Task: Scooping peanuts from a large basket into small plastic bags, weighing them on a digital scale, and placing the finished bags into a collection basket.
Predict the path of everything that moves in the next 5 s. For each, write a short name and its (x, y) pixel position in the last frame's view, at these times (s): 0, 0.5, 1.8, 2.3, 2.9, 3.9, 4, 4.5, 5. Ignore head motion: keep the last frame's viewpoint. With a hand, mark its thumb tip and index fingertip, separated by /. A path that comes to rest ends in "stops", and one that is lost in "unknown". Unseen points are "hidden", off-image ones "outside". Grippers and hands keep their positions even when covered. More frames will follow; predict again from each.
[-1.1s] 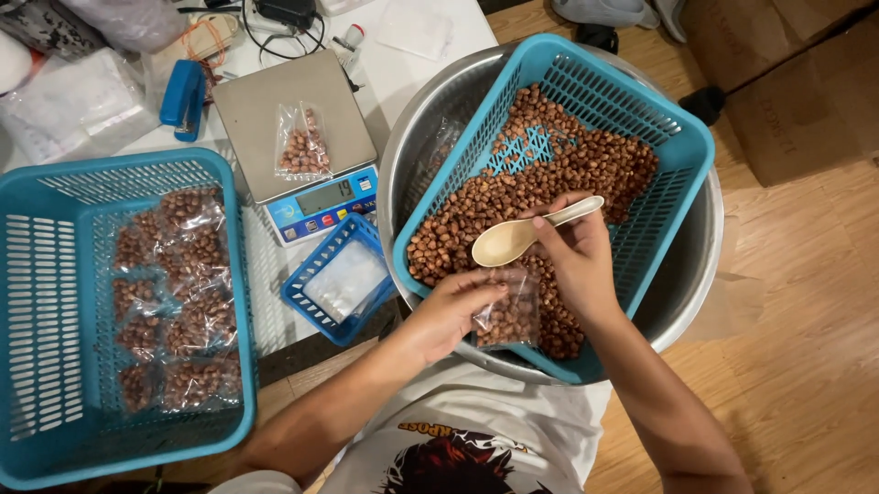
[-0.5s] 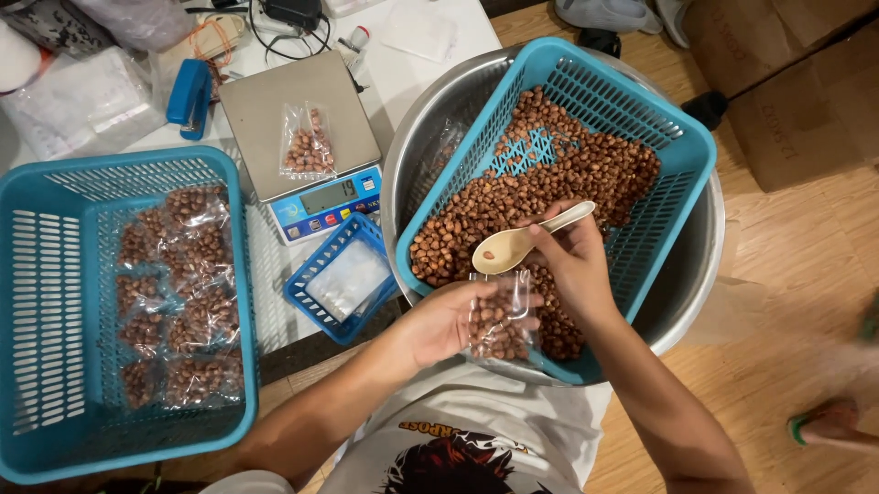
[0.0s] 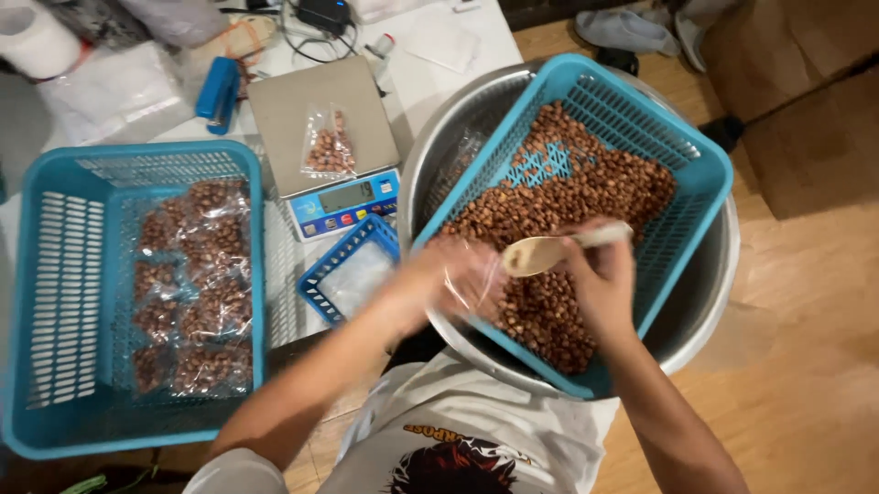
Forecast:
cream plastic spoon: (560, 248) (587, 267) (551, 244) (584, 241) (643, 211) (558, 232) (578, 217) (588, 232) (610, 251)
small clear peanut bag: (471, 279) (244, 139) hidden hidden hidden hidden hidden hidden hidden
small clear peanut bag: hidden hidden (370, 246) (530, 262) (401, 160) (324, 143) (324, 143) (324, 143) (302, 141)
small clear peanut bag: hidden hidden hidden hidden hidden (378, 229) (449, 230) (530, 261) (337, 159)
left hand: (483, 249)/(491, 272) (264, 117)/(247, 98) (360, 236)/(367, 229) (540, 263)/(538, 225) (377, 128)/(406, 130) (380, 225)/(384, 214) (443, 229)/(439, 217) (528, 250)/(529, 224) (309, 126)/(311, 116)
right hand: (566, 238)/(580, 237) (596, 259)/(612, 256) (544, 246)/(555, 237) (578, 233)/(589, 232) (641, 219)/(646, 209) (562, 220)/(574, 210) (585, 208)/(600, 195) (582, 224)/(587, 230) (620, 241)/(635, 242)

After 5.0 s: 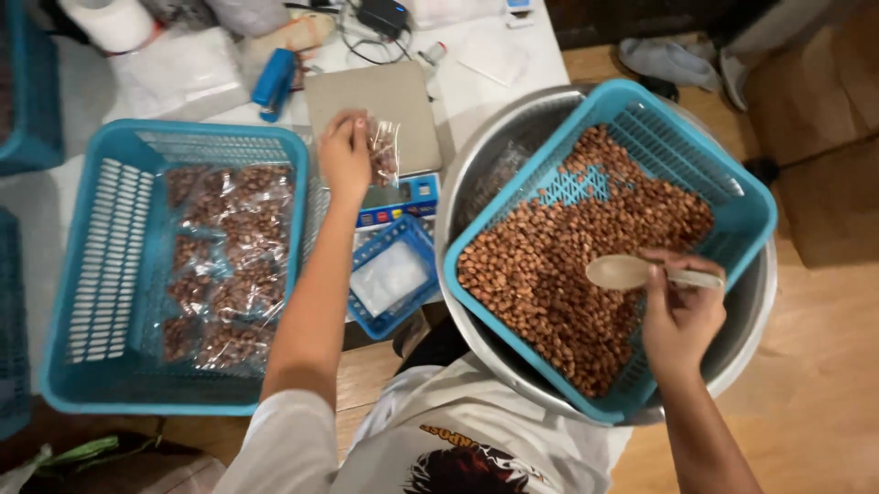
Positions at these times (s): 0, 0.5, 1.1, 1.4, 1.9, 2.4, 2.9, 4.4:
cream plastic spoon: (651, 274) (642, 289) (576, 272) (577, 261) (641, 256) (640, 255) (626, 266) (562, 203)
small clear peanut bag: (352, 134) (188, 193) hidden hidden hidden hidden hidden hidden
small clear peanut bag: (383, 155) (372, 150) (372, 150) (372, 150) (372, 150) (372, 150) (331, 99) hidden
small clear peanut bag: hidden hidden (395, 265) (396, 247) (577, 273) (486, 226) (380, 147) (380, 147)
left hand: (360, 121)/(362, 112) (199, 188)/(200, 186) (408, 295)/(413, 274) (399, 235)/(403, 237) (578, 285)/(581, 247) (483, 208)/(488, 212) (343, 93)/(332, 73) (314, 263)/(317, 253)
right hand: (662, 265)/(678, 268) (649, 280)/(666, 276) (571, 269)/(582, 242) (580, 254)/(589, 247) (633, 243)/(649, 243) (646, 244)/(662, 247) (628, 260)/(642, 255) (558, 203)/(566, 201)

